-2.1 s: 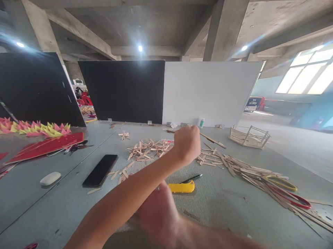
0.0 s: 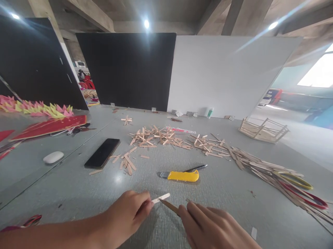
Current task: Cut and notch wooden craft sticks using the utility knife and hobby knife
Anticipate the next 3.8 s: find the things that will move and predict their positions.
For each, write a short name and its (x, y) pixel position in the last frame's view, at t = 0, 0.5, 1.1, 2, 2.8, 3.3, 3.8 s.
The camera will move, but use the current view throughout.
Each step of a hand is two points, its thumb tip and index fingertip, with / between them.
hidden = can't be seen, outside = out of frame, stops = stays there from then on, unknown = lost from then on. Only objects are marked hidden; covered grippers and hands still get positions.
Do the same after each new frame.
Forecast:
slim gold hobby knife: (174, 209) (173, 208) (177, 205) (180, 201) (177, 201) (179, 197) (175, 198)
notched wooden craft stick: (160, 199) (158, 197) (160, 196) (161, 194) (159, 193) (159, 191) (156, 192)
right hand: (192, 219)/(181, 218) (190, 220)/(180, 216) (190, 209)/(182, 210) (184, 208)/(168, 196) (182, 205)/(166, 196) (183, 201)/(166, 193) (179, 202)/(162, 191)

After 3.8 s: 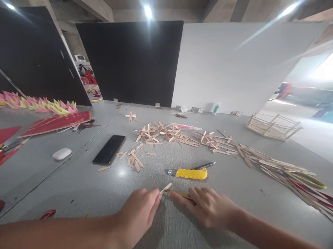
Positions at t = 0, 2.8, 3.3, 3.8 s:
slim gold hobby knife: (185, 196) (186, 198) (181, 200) (176, 201)
notched wooden craft stick: (164, 189) (169, 183) (166, 175) (168, 175)
left hand: (159, 194)/(153, 209) (161, 193)/(156, 208) (164, 188)/(154, 204) (162, 189)/(155, 203)
right hand: (189, 199)/(171, 188) (194, 185)/(179, 184) unknown

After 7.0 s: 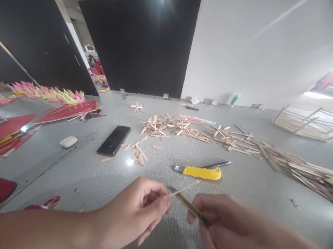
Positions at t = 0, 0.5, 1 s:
notched wooden craft stick: (182, 190) (181, 223) (179, 215)
left hand: (174, 196)/(164, 217) outside/(182, 232) (180, 248)/(178, 225)

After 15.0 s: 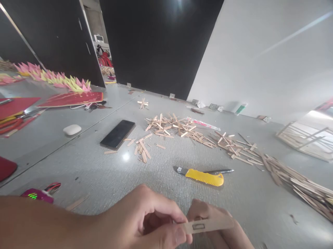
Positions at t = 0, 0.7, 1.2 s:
notched wooden craft stick: (203, 225) (195, 243) hidden
left hand: (199, 225)/outside (189, 232)/outside outside
right hand: (195, 218)/(190, 235) (208, 247)/(194, 228) unknown

